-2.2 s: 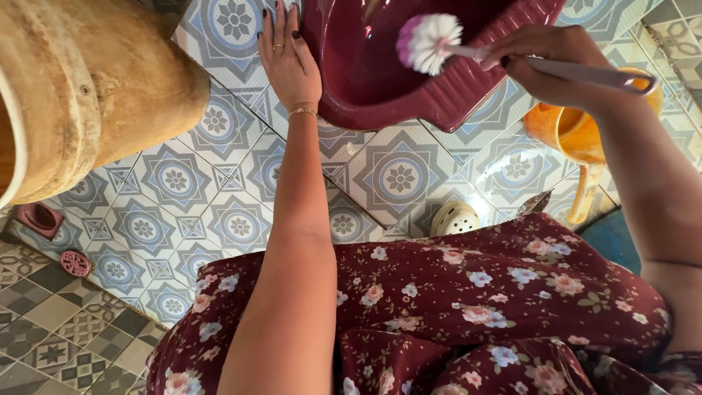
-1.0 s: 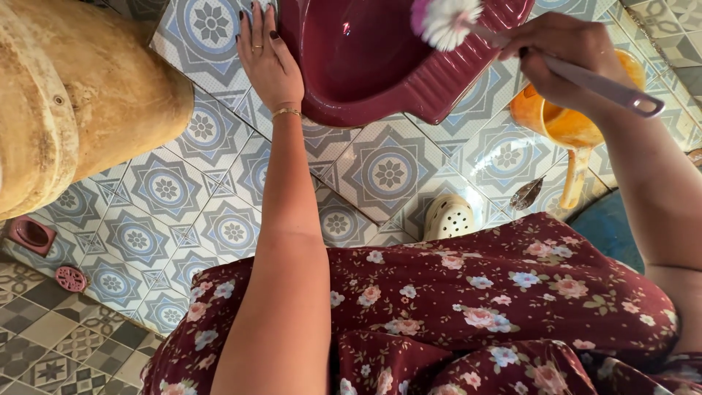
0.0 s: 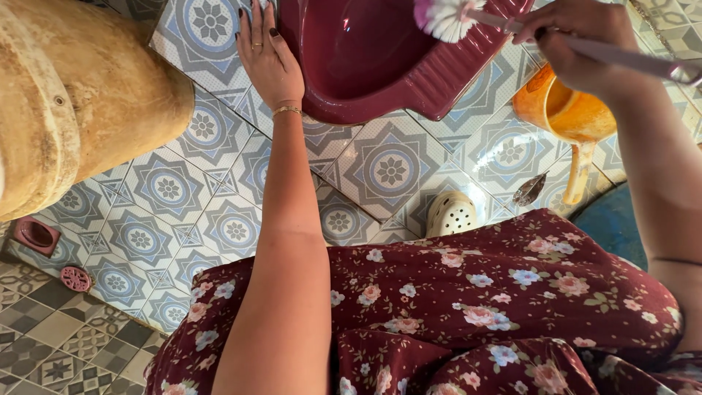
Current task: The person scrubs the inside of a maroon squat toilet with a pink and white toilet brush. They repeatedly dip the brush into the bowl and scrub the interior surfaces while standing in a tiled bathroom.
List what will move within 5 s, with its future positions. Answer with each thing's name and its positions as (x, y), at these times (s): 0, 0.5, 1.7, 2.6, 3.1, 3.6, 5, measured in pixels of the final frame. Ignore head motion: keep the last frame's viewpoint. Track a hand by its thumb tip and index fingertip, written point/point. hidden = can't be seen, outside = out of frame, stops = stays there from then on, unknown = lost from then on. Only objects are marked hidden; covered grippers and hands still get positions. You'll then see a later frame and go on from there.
pink and white toilet brush: (507, 24) (501, 30) (380, 7) (388, 39) (415, 11) (431, 4) (377, 50)
right hand: (543, 27)/(525, 38) (530, 43)/(513, 52) (422, 72)/(399, 33) (403, 50)/(396, 43) (420, 23)/(418, 28) (436, 9)/(435, 19) (385, 75)/(386, 54)

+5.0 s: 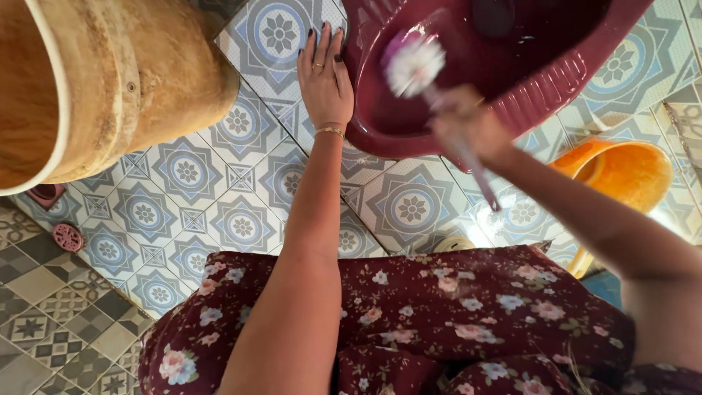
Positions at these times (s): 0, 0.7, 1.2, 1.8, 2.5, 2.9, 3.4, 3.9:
pink and white toilet brush: (435, 100) (450, 113) (433, 108) (456, 75) (434, 98) (478, 68) (460, 72) (457, 61)
right hand: (436, 124)/(443, 105) (458, 138)/(456, 129) (441, 121)/(436, 114) (458, 104)/(456, 93) (447, 105)/(446, 97) (473, 97)/(481, 96) (449, 105)/(461, 99) (445, 79)/(456, 77)

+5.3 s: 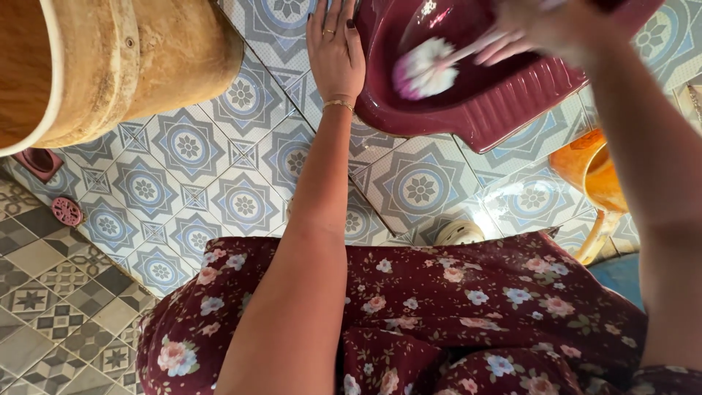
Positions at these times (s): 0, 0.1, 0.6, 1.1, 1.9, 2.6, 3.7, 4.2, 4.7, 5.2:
pink and white toilet brush: (469, 49) (460, 56) (448, 81) (432, 92) (508, 24) (434, 84) (462, 80) (542, 47) (440, 129) (472, 141)
left hand: (348, 26)/outside (347, 24)/outside (350, 29)/(352, 1) (351, 25)/outside (349, 26)/outside (347, 23)/outside (347, 26)/outside (348, 28)/outside (350, 26)/outside (362, 25)/outside
right hand: (503, 10)/(497, 34) (478, 26)/(468, 52) (439, 87)/(453, 86) (428, 119)/(433, 114) (508, 21)/(502, 33) (438, 123)/(442, 105) (477, 103)/(469, 94) (538, 79)/(540, 65) (443, 157)/(452, 160) (475, 161)/(478, 156)

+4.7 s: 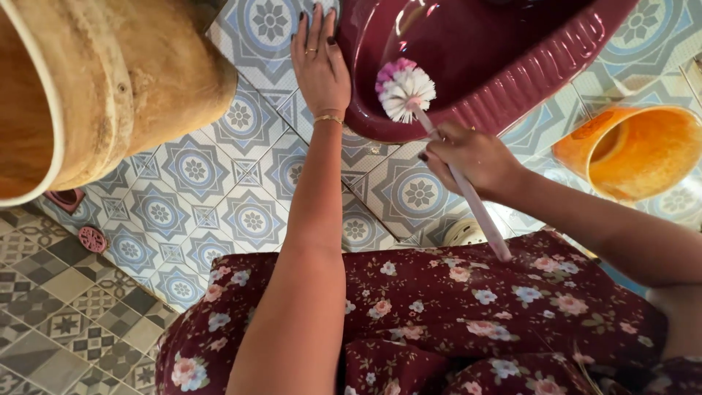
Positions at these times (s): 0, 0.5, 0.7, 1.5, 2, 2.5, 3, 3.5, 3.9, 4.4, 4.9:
pink and white toilet brush: (430, 129) (464, 137) (493, 106) (493, 106) (486, 101) (489, 99) (491, 103) (525, 109) (489, 63) (414, 61) outside
orange plastic water dipper: (631, 151) (631, 151) (631, 151) (631, 151) (607, 161) (692, 218) (687, 191) (649, 110) stops
left hand: (326, 44)/(333, 12) (338, 41)/(343, 13) (339, 43)/(340, 14) (495, 113)/(501, 126) (491, 108)/(490, 122) (496, 107)/(492, 124) (496, 115)/(492, 132) (520, 136)/(509, 154) (504, 84)/(513, 78) (301, 24)/(294, 3) (294, 38)/(285, 4)
right hand: (436, 157)/(446, 158) (469, 156)/(472, 151) (487, 145)/(488, 141) (530, 171)/(523, 146) (600, 194)/(578, 205) (698, 223)/(662, 222) (689, 198)/(657, 200) (651, 176)/(669, 213) (492, 140)/(494, 110) (472, 88)/(455, 63) (521, 18)/outside

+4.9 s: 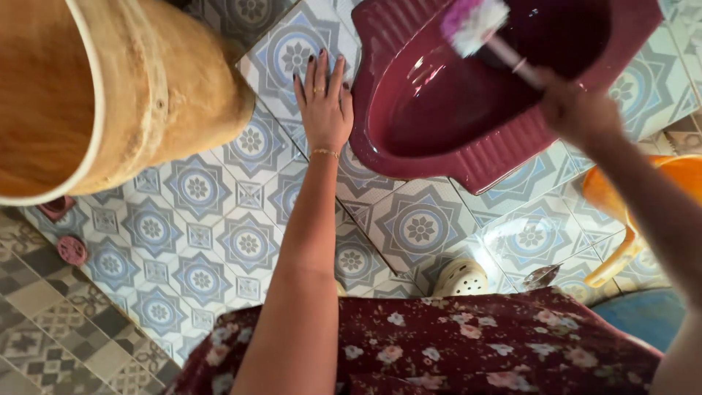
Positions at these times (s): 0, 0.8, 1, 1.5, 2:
pink and white toilet brush: (520, 66) (466, 98) (460, 97) (447, 114) (452, 109)
right hand: (549, 97)/(543, 75) (511, 114)/(497, 101) (502, 114)/(484, 100) (482, 116)/(463, 100) (482, 124)/(469, 118)

